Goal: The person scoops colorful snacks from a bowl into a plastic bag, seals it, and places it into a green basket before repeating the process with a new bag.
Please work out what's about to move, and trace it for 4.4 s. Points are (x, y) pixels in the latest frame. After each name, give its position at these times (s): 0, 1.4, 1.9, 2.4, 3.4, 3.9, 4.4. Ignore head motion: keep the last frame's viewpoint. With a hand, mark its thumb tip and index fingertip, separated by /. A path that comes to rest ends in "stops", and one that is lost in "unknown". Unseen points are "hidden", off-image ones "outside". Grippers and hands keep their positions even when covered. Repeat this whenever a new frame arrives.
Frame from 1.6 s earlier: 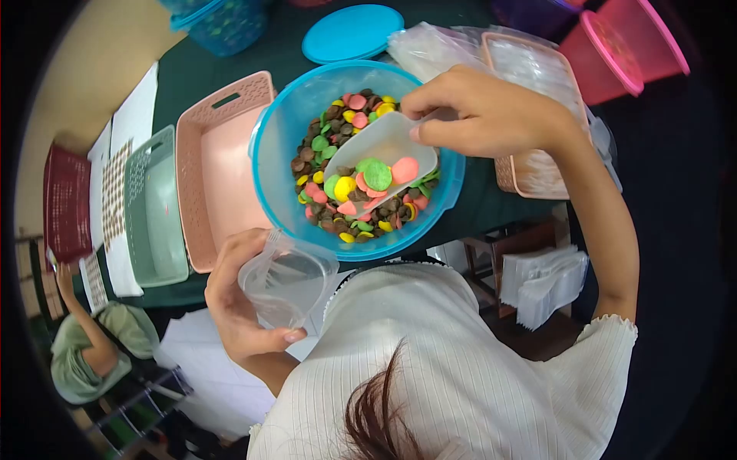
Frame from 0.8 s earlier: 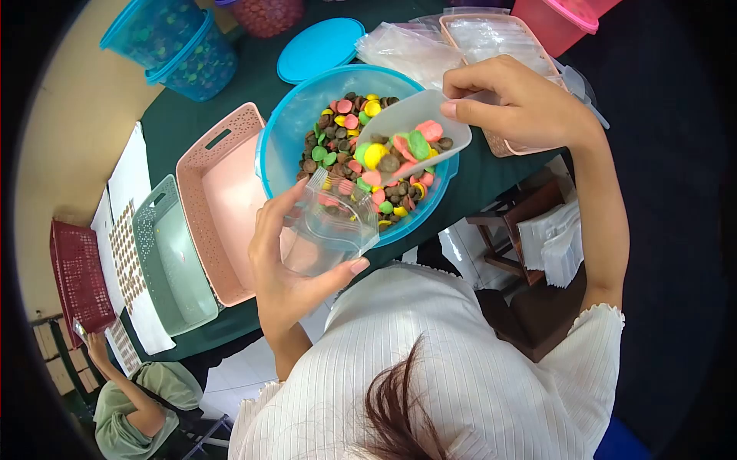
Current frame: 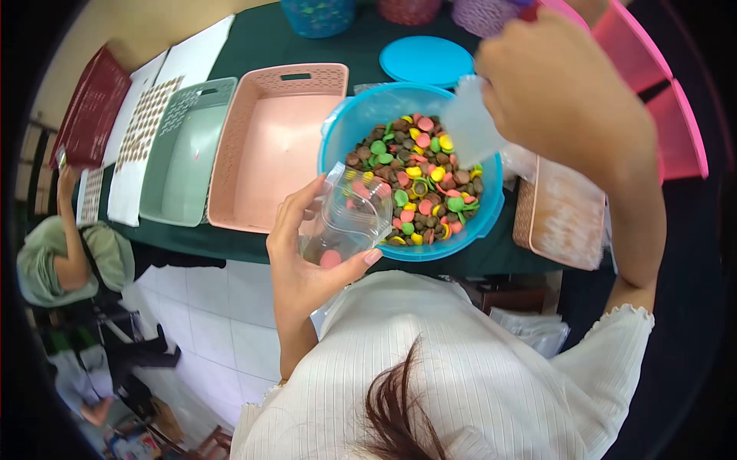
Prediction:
translucent plastic scoop: (472, 121) (422, 213) (465, 143) (443, 137) (487, 164) (527, 109) (462, 65)
clear zip bag: (346, 221) (284, 175) (345, 158) (350, 190) (220, 180) (359, 159) (378, 176)
left hand: (374, 255)/(323, 181) (272, 219)/(292, 132) (371, 215)/(345, 107) (401, 224)/(351, 131) (139, 206)/(207, 119) (306, 95)/(385, 111) (319, 107)/(396, 119)
right hand: (494, 88)/(508, 84) (450, 188)/(463, 195) (493, 96)/(505, 110) (457, 91)/(474, 99) (510, 133)/(518, 137) (575, 87)/(577, 88) (530, 30)/(516, 1)

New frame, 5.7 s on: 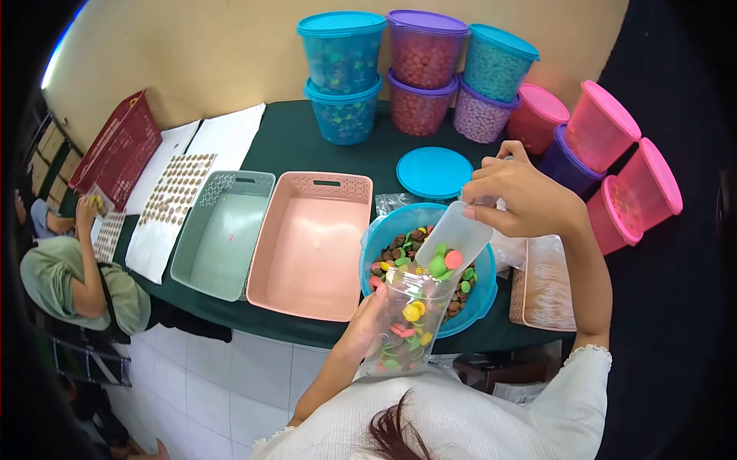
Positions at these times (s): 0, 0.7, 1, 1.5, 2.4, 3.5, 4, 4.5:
translucent plastic scoop: (457, 238) (452, 278) stops
clear zip bag: (408, 322) (387, 318) (388, 309) (390, 349) (287, 404) (187, 301) (222, 265) (231, 256)
left hand: (381, 283)/(413, 281) (355, 270)/(387, 268) (348, 276)/(384, 269) (355, 330)/(370, 325) (253, 399)/(257, 392) (148, 306)/(153, 289) (166, 272)/(169, 259) (183, 270)/(190, 264)
right hand: (470, 212)/(478, 210) (470, 267)/(476, 267) (414, 295)/(406, 264) (409, 333)/(402, 326) (257, 397)/(258, 392) (172, 267)/(173, 274) (205, 239)/(217, 233) (195, 296)/(206, 284)

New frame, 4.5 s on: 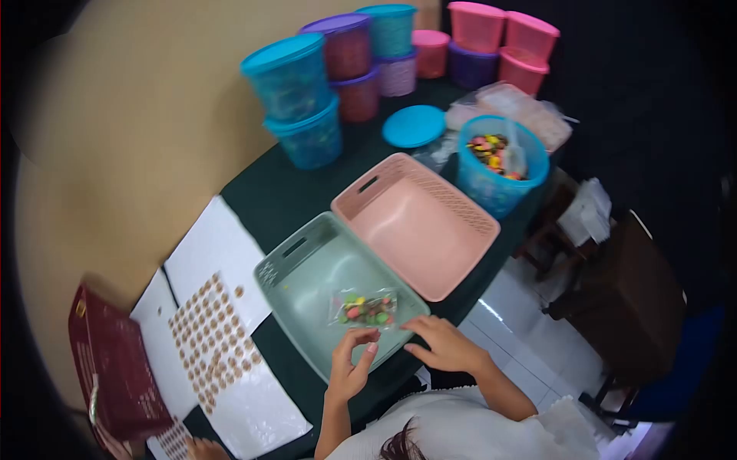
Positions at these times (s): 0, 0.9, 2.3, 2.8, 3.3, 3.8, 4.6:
clear zip bag: hidden hidden hidden hidden (544, 72) (586, 178) (573, 244)
left hand: (375, 346)/(375, 332) (604, 279)/(602, 276) (530, 102)/(512, 95) (555, 126)/(542, 117) (568, 114)/(546, 105) (609, 191)/(563, 151) (581, 244)/(543, 228)
right hand: (410, 350)/(404, 330) (605, 278)/(605, 269) (541, 104)/(536, 101) (536, 111)/(531, 105) (550, 70)/(545, 73) (577, 173)/(566, 167) (557, 254)/(566, 232)

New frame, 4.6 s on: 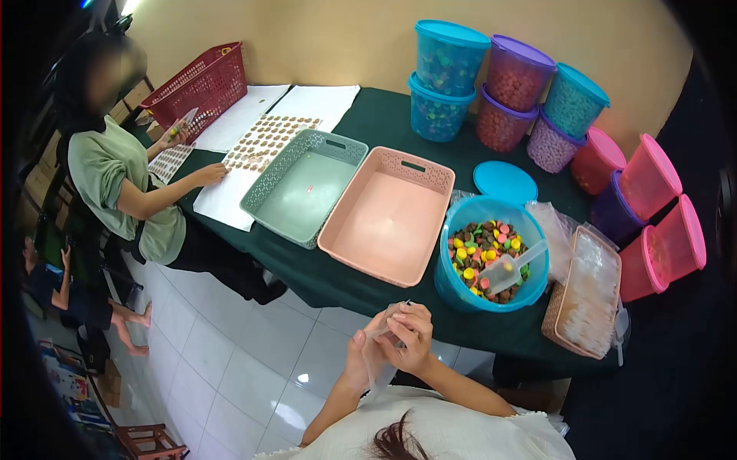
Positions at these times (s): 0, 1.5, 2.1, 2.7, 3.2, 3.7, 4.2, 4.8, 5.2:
translucent plastic scoop: (504, 271) (504, 271) (504, 271) (502, 277) (521, 221) (512, 237) (479, 249) (501, 232) (522, 227)
clear zip bag: (381, 345) (417, 216) (421, 271) (436, 290) (420, 283) (419, 272) (424, 269) (459, 264) (494, 245)
left hand: (356, 331)/(399, 306) (382, 196)/(378, 193) (401, 287)/(455, 268) (425, 312)/(453, 271) (417, 314)/(431, 257) (407, 297)/(438, 253) (423, 299)/(435, 244) (485, 289)/(444, 228) (515, 273)/(483, 205)
right hand: (373, 335)/(388, 326) (441, 259)/(443, 259) (426, 305)/(426, 290) (520, 277)/(518, 259) (534, 239)/(536, 232) (524, 244)/(530, 240) (489, 242)/(492, 250) (521, 210)/(524, 218) (543, 202)/(545, 208)

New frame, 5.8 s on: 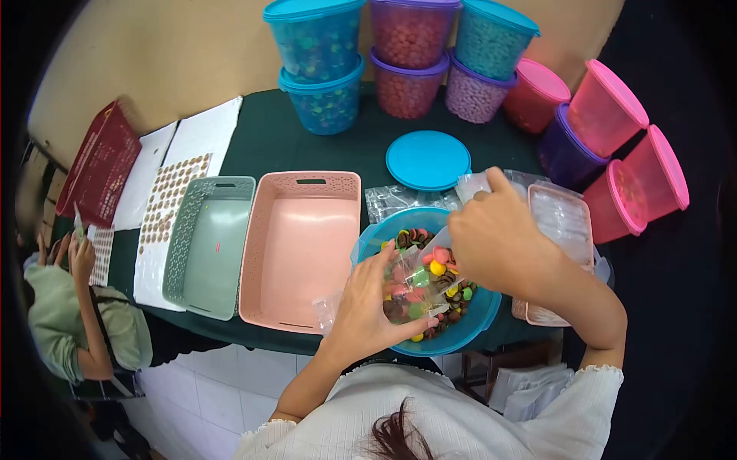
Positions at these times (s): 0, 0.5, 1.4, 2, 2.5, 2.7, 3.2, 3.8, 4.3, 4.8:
translucent plastic scoop: (435, 262) (450, 274) (393, 265) (435, 274) (435, 255) (461, 240) (440, 267) stops
clear zip bag: (397, 293) (395, 292) (314, 344) (360, 369) (405, 314) (404, 306) (405, 289) (462, 326) (430, 381) outside
left hand: (430, 323)/(392, 246) (418, 335)/(399, 246) (278, 377)/(302, 293) (396, 375)/(331, 327) (434, 333)/(393, 267) (425, 334)/(395, 261) (437, 312)/(382, 244) (454, 345)/(428, 288) (395, 365)/(400, 353) outside
right hand: (463, 252)/(474, 244) (492, 256)/(504, 256) (420, 258)/(409, 248) (444, 253)/(451, 251) (470, 234)/(488, 231) (498, 217)/(510, 218) (454, 306)/(449, 280) (496, 306)/(460, 261) (438, 339)/(423, 337) outside

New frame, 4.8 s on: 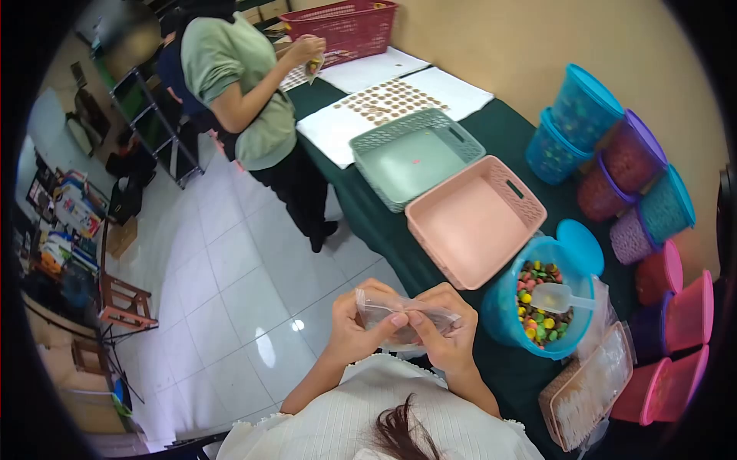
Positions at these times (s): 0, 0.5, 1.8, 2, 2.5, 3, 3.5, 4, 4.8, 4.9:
clear zip bag: (404, 322) (309, 305) (368, 189) (376, 185) (412, 184) (420, 181) (411, 181) (411, 181) hidden hidden
left hand: (403, 315)/(400, 310) (285, 286)/(286, 285) (357, 139)/(366, 140) (366, 138)/(374, 141) (386, 147)/(378, 129) (380, 152)/(371, 132) (391, 203)/(392, 178) (448, 302)/(459, 286) (575, 397)/(577, 396) (575, 394)/(579, 391)
right hand: (410, 314)/(410, 309) (297, 283)/(291, 276) (385, 150)/(384, 146) (394, 145)/(392, 140) (448, 149)/(448, 149) (448, 154)/(447, 154) (438, 235)/(437, 233) (458, 345)/(460, 341) (618, 406)/(628, 399) (620, 391)/(630, 382)

